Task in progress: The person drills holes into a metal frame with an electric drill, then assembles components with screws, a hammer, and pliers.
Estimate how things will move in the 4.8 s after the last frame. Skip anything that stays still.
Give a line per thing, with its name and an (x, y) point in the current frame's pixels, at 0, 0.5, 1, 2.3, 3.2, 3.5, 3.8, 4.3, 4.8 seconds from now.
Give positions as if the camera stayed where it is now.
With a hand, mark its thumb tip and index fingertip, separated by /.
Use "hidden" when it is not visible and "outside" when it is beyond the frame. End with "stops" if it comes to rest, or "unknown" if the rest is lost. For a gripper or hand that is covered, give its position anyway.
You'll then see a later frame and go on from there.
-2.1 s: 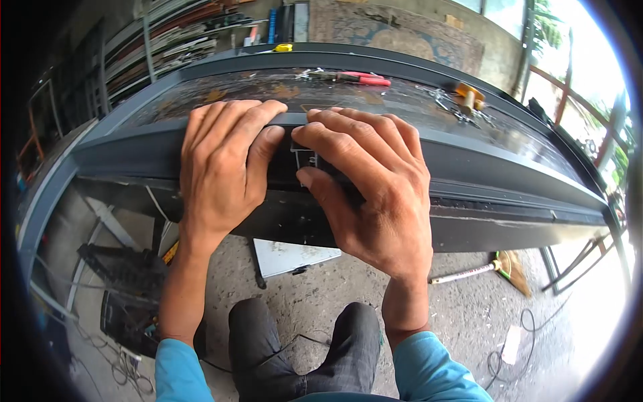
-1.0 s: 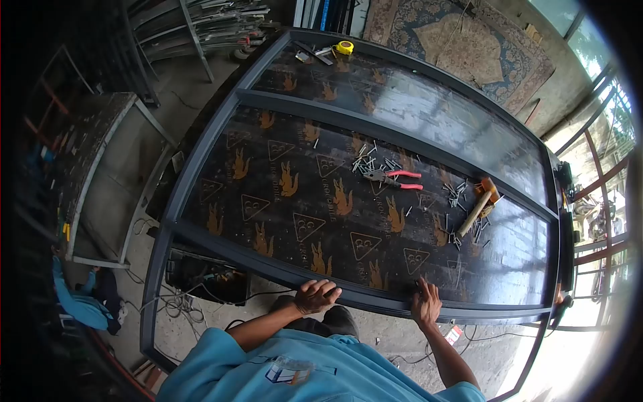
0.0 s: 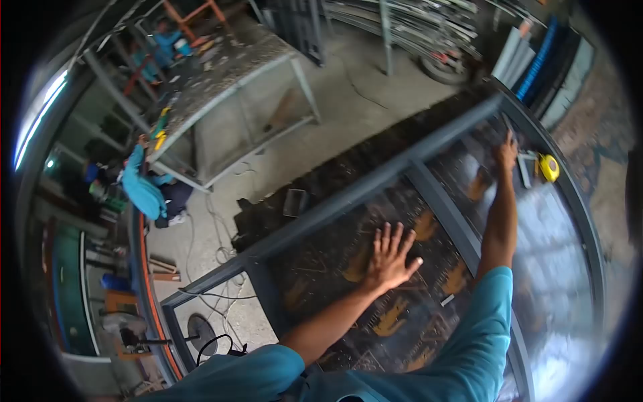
short gray aluminum profile piece: (508, 144) (481, 397) outside outside outside outside stops
right hand: (495, 144)/(508, 130) (491, 398)/(492, 387) outside outside outside outside outside outside outside

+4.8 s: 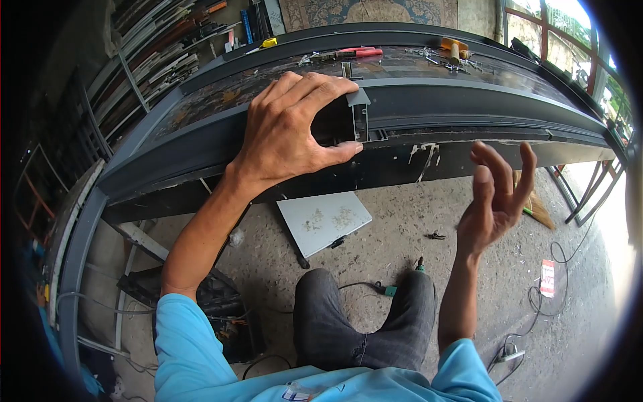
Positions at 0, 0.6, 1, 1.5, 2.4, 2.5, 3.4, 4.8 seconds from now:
green electric drill: (402, 284) (412, 286) (420, 278) (519, 269) (434, 307) (434, 307) (430, 295) (393, 287)
right hand: (480, 169)/(523, 142) (401, 291)/(401, 301) (422, 277)/(418, 280) (509, 294)/(504, 270) (458, 335)/(487, 301) (458, 335)/(488, 300) (458, 325)/(492, 294) (391, 342)/(431, 297)

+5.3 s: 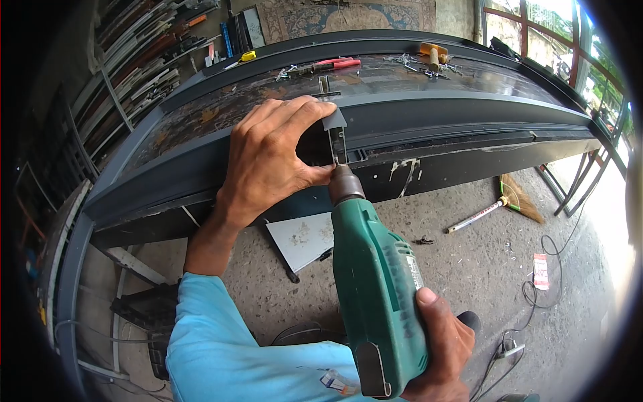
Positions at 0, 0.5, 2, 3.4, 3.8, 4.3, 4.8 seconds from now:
green electric drill: (374, 286) (376, 286) (381, 283) (390, 303) (432, 305) (422, 302) (420, 300)
right hand: (380, 338)/(419, 287) (383, 336)/(422, 283) (385, 330)/(413, 277) (399, 359)/(436, 302) (433, 358)/(479, 325) (422, 354)/(476, 315) (415, 354)/(481, 306)

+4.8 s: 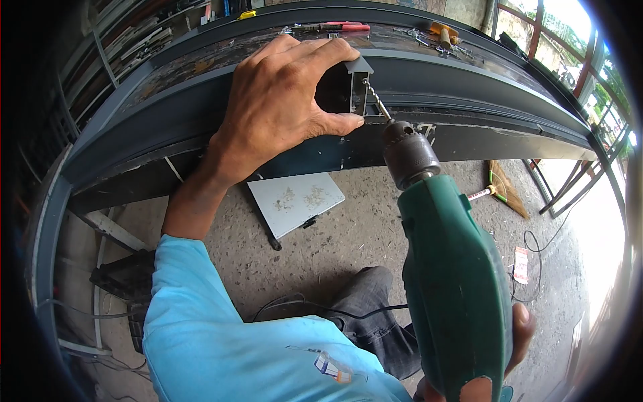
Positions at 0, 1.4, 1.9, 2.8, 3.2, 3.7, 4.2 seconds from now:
green electric drill: (452, 273) (465, 248) (444, 227) (443, 223) (445, 222) (445, 222) (478, 321)
right hand: (443, 335)/(516, 283) (500, 313)/(524, 273) (469, 302)/(511, 248) (468, 291)/(519, 237) (472, 334)/(513, 233) (486, 333)/(528, 230) (464, 364)/(526, 343)

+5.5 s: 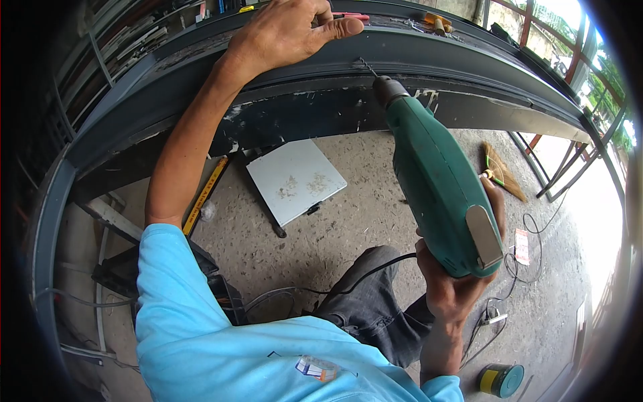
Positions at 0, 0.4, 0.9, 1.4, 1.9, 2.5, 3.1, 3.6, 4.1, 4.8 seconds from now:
green electric drill: (439, 176) (425, 181) (426, 182) (430, 179) (433, 177) (429, 177) (424, 177) (424, 177) (429, 166) (425, 167)
short gray aluminum profile piece: (313, 18) (295, 4) (300, 5) (300, 7) (298, 4) (299, 6) (300, 7) (300, 4) (298, 4) (294, 5)
left hand: (362, 30)/(319, 24) (354, 44)/(317, 30) (369, 30)/(320, 30) (368, 23)/(317, 32) stops
right hand: (424, 249)/(484, 185) (413, 254)/(466, 189) (412, 253)/(474, 190) (409, 248)/(474, 188) (421, 255)/(477, 184) (417, 246)/(475, 182) (408, 241)/(474, 173) (413, 244)/(477, 172) (420, 251)/(477, 164) (414, 251)/(468, 166)

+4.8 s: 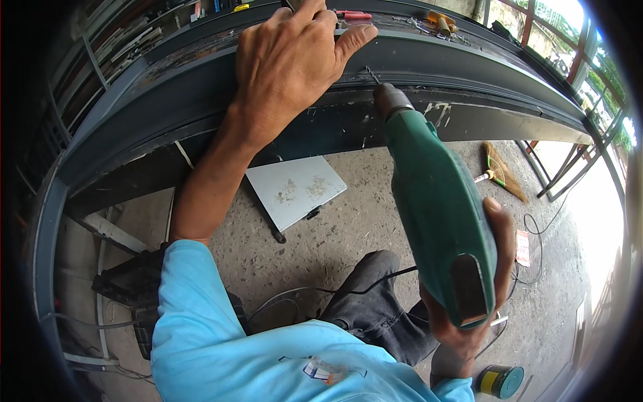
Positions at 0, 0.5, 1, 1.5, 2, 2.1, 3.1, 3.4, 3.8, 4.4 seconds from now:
green electric drill: (440, 201) (482, 209) (478, 196) (472, 194) (474, 198) (471, 198) (474, 195) (465, 195) (473, 183) (486, 176)
right hand: (424, 289)/(486, 203) (456, 296)/(534, 226) (453, 283)/(532, 212) (454, 279)/(531, 209) (464, 276)/(537, 206) (466, 274)/(538, 204) (478, 263)/(540, 197) (463, 271)/(529, 192) (458, 271)/(523, 173) (461, 277)/(539, 169)

